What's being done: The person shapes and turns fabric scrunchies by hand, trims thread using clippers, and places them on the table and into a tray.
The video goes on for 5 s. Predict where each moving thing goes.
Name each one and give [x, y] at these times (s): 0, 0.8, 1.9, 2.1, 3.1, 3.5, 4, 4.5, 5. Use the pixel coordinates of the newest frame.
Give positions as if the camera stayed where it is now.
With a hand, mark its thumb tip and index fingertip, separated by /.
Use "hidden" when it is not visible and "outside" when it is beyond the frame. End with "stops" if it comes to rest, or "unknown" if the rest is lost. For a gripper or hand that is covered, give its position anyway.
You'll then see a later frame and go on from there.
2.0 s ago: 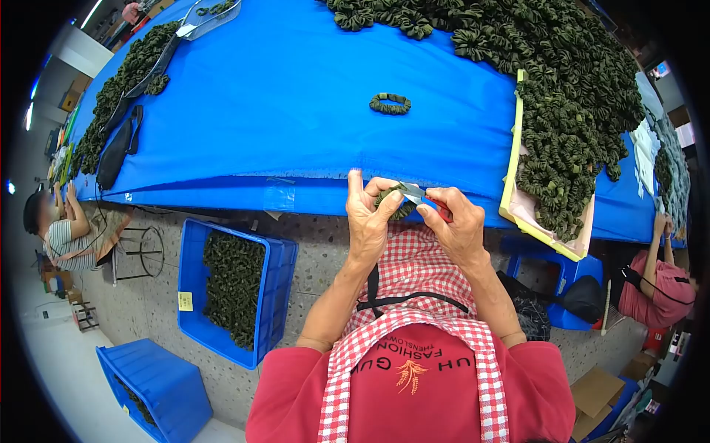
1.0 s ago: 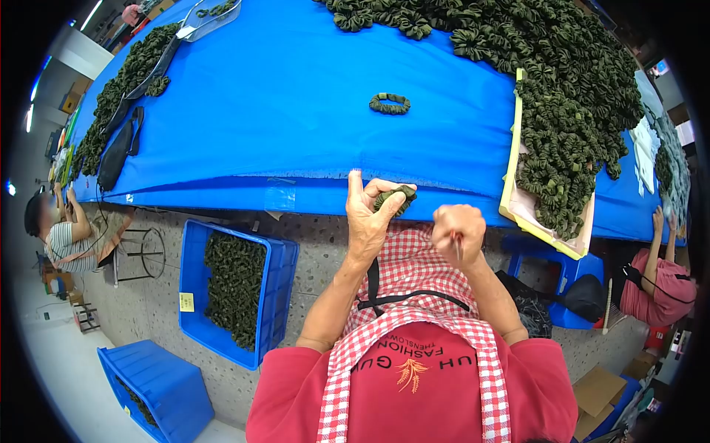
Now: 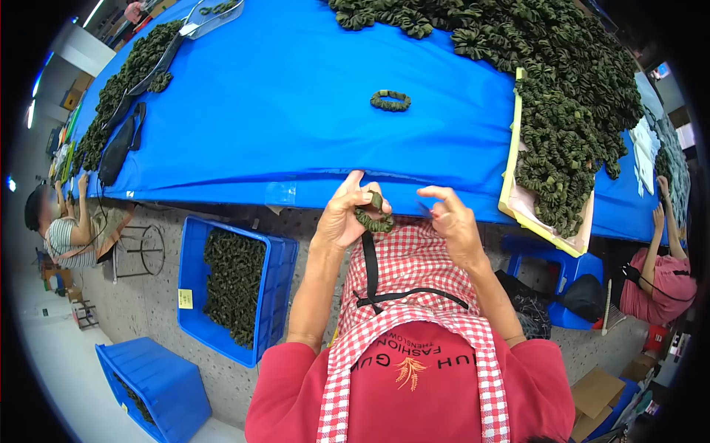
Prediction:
dark green fabric scrunchie: [374, 214] [420, 216] [419, 207] [436, 203] [451, 198] [459, 238] [462, 234] [466, 236] [456, 223]
left hand: [369, 196]/[372, 162] [420, 214]/[403, 174] [412, 190]/[412, 167] [428, 182]/[424, 158] [433, 199]/[433, 178] [444, 240]/[440, 247] [453, 229]/[443, 235] [451, 248]/[448, 254] [415, 216]/[417, 233]
right hand: [434, 207]/[423, 197] [441, 212]/[437, 193] [464, 207]/[460, 197] [473, 212]/[468, 195] [455, 215]/[458, 201] [464, 233]/[464, 222] [472, 216]/[467, 209] [484, 196]/[477, 189] [480, 186]/[468, 177]

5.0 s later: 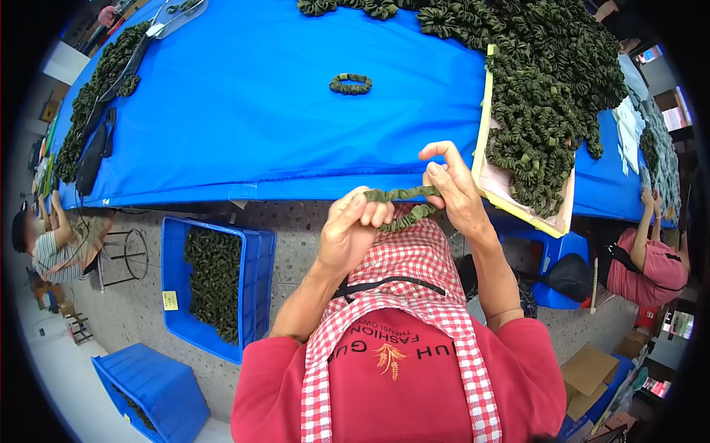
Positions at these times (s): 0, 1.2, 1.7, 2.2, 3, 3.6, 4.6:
dark green fabric scrunchie: [404, 207] [396, 194] [385, 217] [399, 226] [404, 229] [403, 225] [403, 223]
left hand: [357, 201]/[361, 219] [364, 195]/[369, 192] [378, 205]/[385, 201] [393, 213]/[399, 208] [381, 219]/[375, 209] [386, 220]/[396, 201] [398, 230]/[403, 215]
right hand: [430, 168]/[419, 160] [403, 208]/[412, 195] [408, 213]/[413, 199] [407, 214]/[396, 193] [403, 240]/[405, 224] [416, 235]/[414, 213] [414, 224]/[413, 215]

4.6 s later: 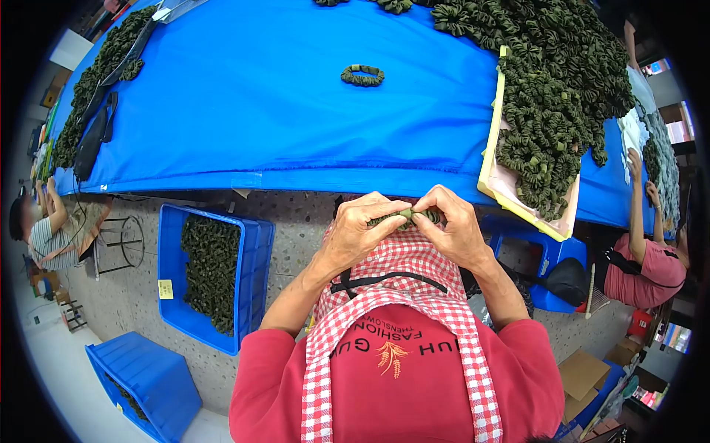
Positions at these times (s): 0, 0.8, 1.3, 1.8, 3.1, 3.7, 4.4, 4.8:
dark green fabric scrunchie: [406, 217] [406, 214] [409, 221] [537, 156] hidden hidden hidden hidden
dark green fabric scrunchie: [362, 76] [362, 76] [362, 76] [362, 76] [410, 139] [396, 174] [405, 167] [403, 158]
left hand: [401, 224]/[407, 208] [391, 201]/[391, 168] [393, 207]/[394, 217] [390, 185]/[403, 185] [381, 152]/[389, 143] [391, 169]/[392, 177] [392, 169]/[397, 173] [359, 139]/[371, 159]
right hand: [417, 218]/[416, 209] [408, 218]/[411, 206] [411, 216]/[412, 206] [530, 152]/[533, 144] [409, 147]/[409, 128] [405, 185]/[403, 167] [411, 157]/[401, 141] [443, 143]/[424, 126]

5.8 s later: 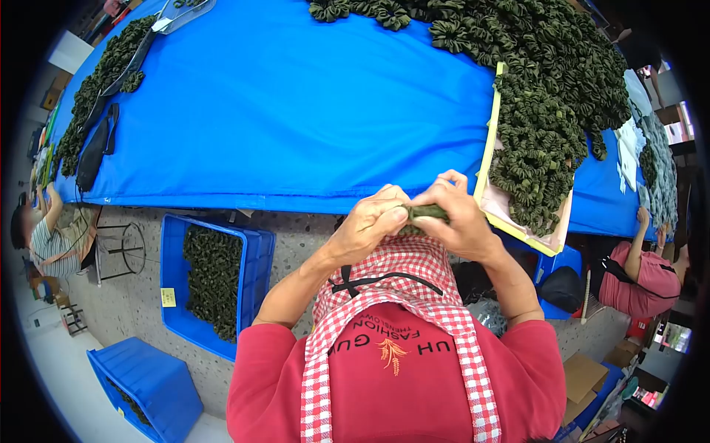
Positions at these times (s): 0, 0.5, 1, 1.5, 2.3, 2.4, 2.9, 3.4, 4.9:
dark green fabric scrunchie: [417, 218] [421, 213] [410, 222] [397, 196] [394, 203] [390, 190] [410, 207] [405, 219] [405, 224]
left hand: [392, 218]/[403, 220] [418, 217]/[419, 220] [405, 193]/[402, 214] [369, 166]/[374, 188] [357, 190]/[364, 206] [370, 174]/[382, 182] [402, 201]/[414, 187] [405, 205]/[417, 190] [393, 217]/[399, 197]
right hand: [436, 213]/[434, 193] [426, 198]/[426, 193] [425, 184]/[423, 170] [437, 174]/[431, 160] [408, 203]/[416, 193] [402, 202]/[409, 186] [420, 193]/[420, 168] [420, 203]/[402, 169] [409, 232]/[408, 219]

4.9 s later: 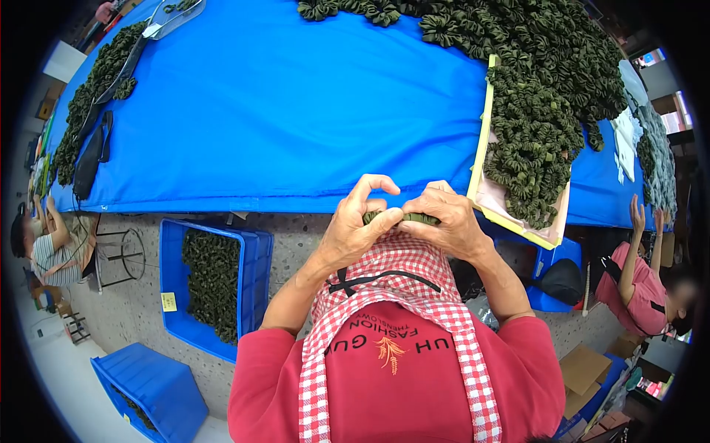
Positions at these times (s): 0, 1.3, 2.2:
left hand: [390, 213]/[395, 192] [402, 214]/[398, 219] [394, 196]/[401, 209]
right hand: [406, 228]/[405, 214] [416, 222]/[418, 207] [418, 200]/[423, 187]

